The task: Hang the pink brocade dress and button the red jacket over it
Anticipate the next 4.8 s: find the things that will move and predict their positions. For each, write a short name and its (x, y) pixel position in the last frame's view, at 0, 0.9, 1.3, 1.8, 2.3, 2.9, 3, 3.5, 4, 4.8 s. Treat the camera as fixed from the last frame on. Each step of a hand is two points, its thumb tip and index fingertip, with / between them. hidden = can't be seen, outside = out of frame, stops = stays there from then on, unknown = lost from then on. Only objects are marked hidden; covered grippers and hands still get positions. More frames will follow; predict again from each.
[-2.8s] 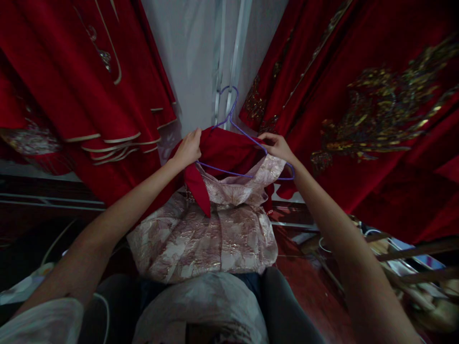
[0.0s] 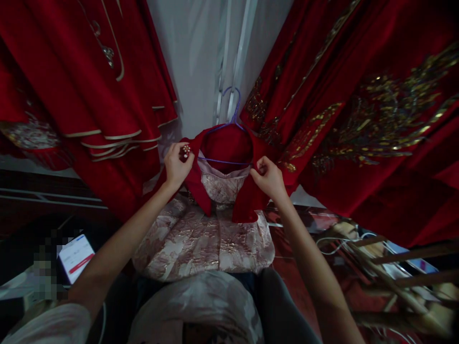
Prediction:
red jacket: (228, 151) (223, 175) stops
left hand: (190, 153)/(190, 145) (223, 166)/(226, 164) (226, 168)/(226, 165) (227, 170)/(227, 166) (226, 171)/(228, 167) (225, 173)/(227, 169) (225, 173)/(227, 169) (226, 173)/(228, 170) (224, 169)/(229, 167) (227, 180)/(222, 168)
right hand: (254, 171)/(259, 171) (228, 168)/(233, 161) (230, 170)/(233, 164) (231, 166)/(232, 164) (231, 167)/(232, 166) (229, 171)/(231, 168) (229, 171)/(231, 168) (229, 168)/(231, 167) (227, 170)/(230, 166) (229, 172)/(235, 164)

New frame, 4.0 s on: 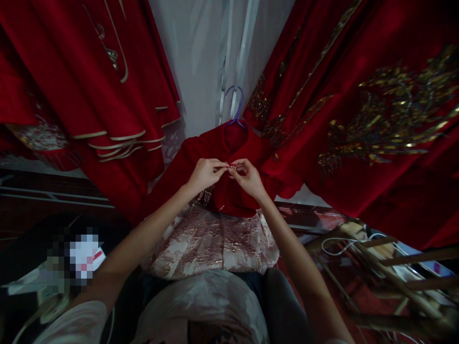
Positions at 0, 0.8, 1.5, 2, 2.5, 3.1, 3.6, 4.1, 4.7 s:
left hand: (227, 168)/(232, 166) (230, 179)/(225, 168) (230, 186)/(228, 187) (229, 182)/(226, 185) (218, 182)/(215, 180) (211, 177)/(209, 176) (210, 175)/(210, 175) (210, 177)/(210, 175) (214, 181)/(215, 176)
right hand: (230, 169)/(233, 165) (232, 172)/(238, 164) (229, 195)/(227, 169) (241, 192)/(242, 181) (260, 204)/(258, 192) (237, 196)/(238, 187) (214, 178)/(214, 173) (214, 179)/(215, 174) (219, 177)/(219, 172)

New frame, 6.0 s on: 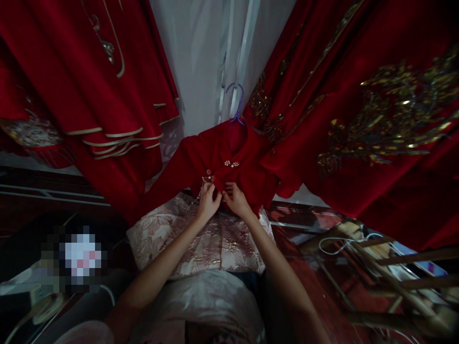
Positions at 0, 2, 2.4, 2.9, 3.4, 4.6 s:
left hand: (220, 194)/(221, 187) (224, 191)/(224, 193) (215, 200)/(213, 201) (218, 203)/(217, 201) (219, 203)/(218, 201) (218, 207)/(216, 202)
right hand: (224, 192)/(225, 186) (229, 201)/(231, 197) (229, 202)/(231, 196) (224, 205)/(224, 201) (223, 203)/(222, 199) (221, 202)/(220, 198)

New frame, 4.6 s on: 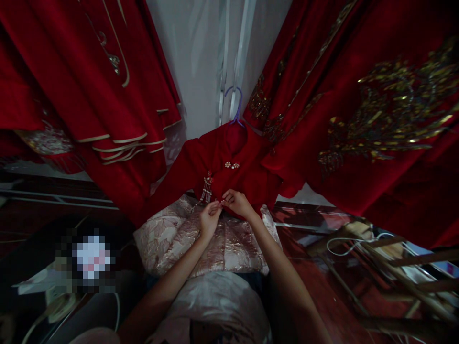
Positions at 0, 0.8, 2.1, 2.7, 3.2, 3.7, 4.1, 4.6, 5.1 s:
right hand: (223, 203)/(223, 199) (227, 202)/(223, 199) (224, 201)/(225, 197) (227, 204)/(225, 199) (227, 206)/(225, 201) (225, 210)/(224, 204) (227, 210)/(226, 205) (229, 211)/(228, 205) (239, 216)/(237, 210)

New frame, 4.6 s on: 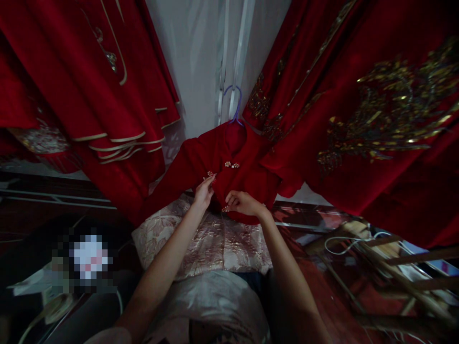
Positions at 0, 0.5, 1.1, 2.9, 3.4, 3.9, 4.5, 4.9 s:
left hand: (215, 178)/(215, 175) (239, 160)/(239, 164) (232, 164)/(236, 165) (233, 162)/(235, 164) (235, 166)/(236, 165) (236, 166)/(235, 166) stops
right hand: (228, 210)/(227, 204) (237, 216)/(235, 209) (237, 215)/(235, 208) (233, 214)/(233, 210) stops

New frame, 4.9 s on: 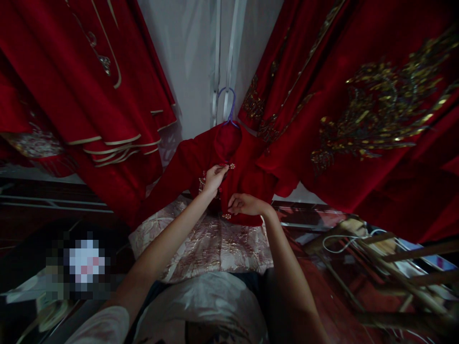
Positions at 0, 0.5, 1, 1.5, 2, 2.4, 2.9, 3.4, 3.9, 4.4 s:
pink brocade dress: (213, 245) (213, 245) (213, 245) (213, 245) (216, 222) (217, 222) (217, 224) (217, 233) stops
red jacket: (226, 182) (221, 184) (223, 150) (222, 146) (221, 156) (177, 193) stops
purple hanger: (229, 121) (229, 121) (229, 121) (229, 121) (229, 121) (229, 121) (229, 121) (229, 121) (224, 146) (229, 145)
left hand: (229, 166)/(228, 168) (219, 167)/(219, 173) (190, 159)/(191, 163) (192, 152)/(192, 153) (176, 138)/(180, 149) (189, 145)/(191, 143) (173, 157)/(175, 157) (227, 171)/(227, 159) (226, 179)/(225, 170) (226, 178)/(225, 173)
right hand: (229, 212)/(230, 208) (227, 169)/(226, 159) (251, 151)/(267, 147) (257, 144)/(266, 142) (264, 142)/(270, 156) (273, 149)/(271, 149) (281, 164)/(281, 164) (259, 189)/(258, 191) (284, 172)/(284, 172) (293, 170)/(292, 170)

